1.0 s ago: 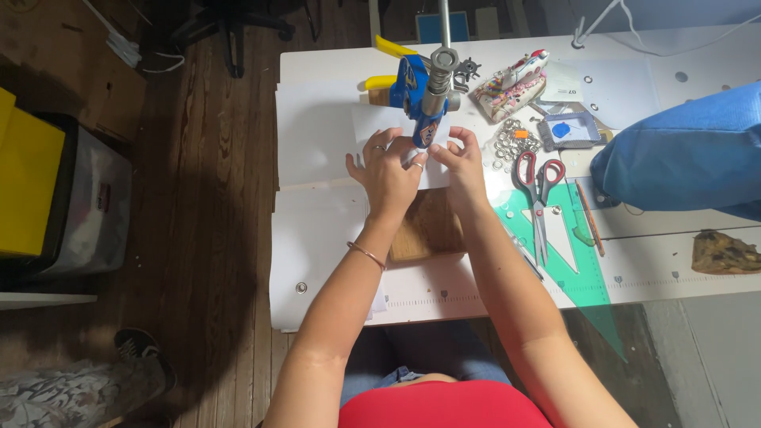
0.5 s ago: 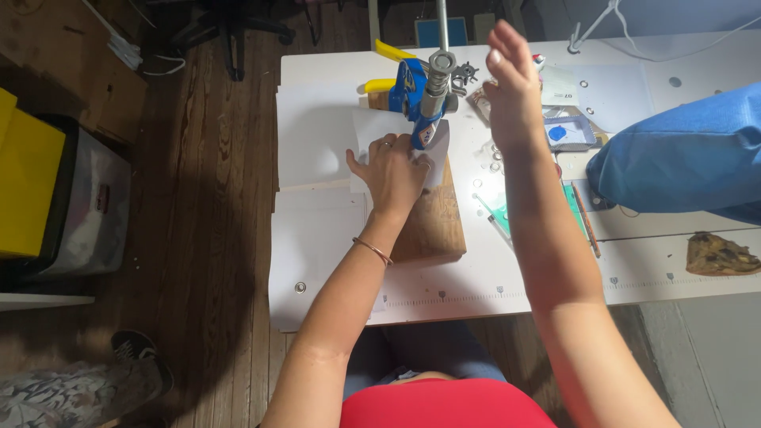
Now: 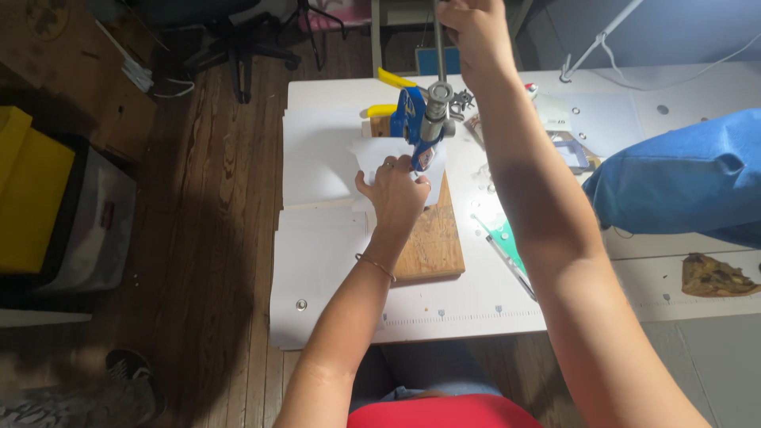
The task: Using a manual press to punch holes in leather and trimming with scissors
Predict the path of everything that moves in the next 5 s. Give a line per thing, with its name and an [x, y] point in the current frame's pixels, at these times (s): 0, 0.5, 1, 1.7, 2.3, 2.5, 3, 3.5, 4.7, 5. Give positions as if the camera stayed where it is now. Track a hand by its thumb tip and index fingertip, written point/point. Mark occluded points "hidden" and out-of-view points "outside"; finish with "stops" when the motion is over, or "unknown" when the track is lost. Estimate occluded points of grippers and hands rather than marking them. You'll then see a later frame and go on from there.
metal press lever with blue grip: [439, 42] hidden hidden [491, 109] [481, 165] [481, 164] [478, 158] [486, 146] [505, 143] [499, 148]
left hand: [413, 181]/[413, 173] [417, 182]/[413, 174] [417, 177]/[413, 171] [412, 182]/[410, 174] [412, 183]/[409, 174] [415, 183]/[409, 175] [413, 180]/[411, 175] [414, 180]/[412, 170] [431, 176]/[419, 160] [427, 177]/[415, 167]

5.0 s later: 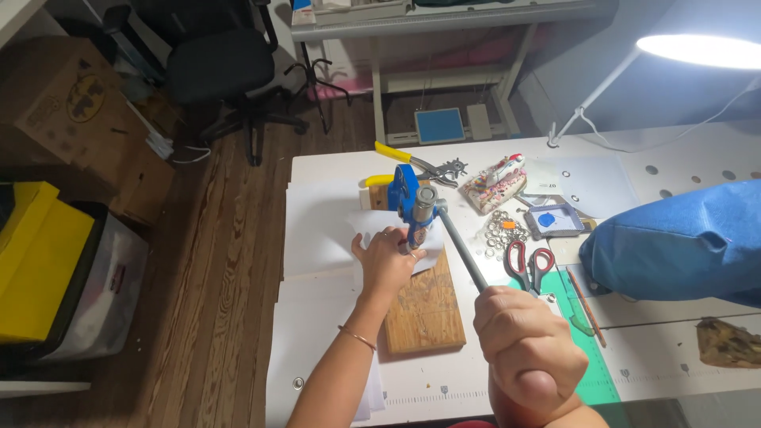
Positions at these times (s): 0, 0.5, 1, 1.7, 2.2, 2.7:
metal press lever with blue grip: [471, 266] [469, 270] [474, 274] [480, 277] [479, 278] [435, 145]
right hand: [532, 380]/[510, 374] [497, 348]/[498, 347] [508, 369]/[500, 363] [519, 368]/[500, 352] [479, 388]/[501, 378] [471, 262]/[482, 240]

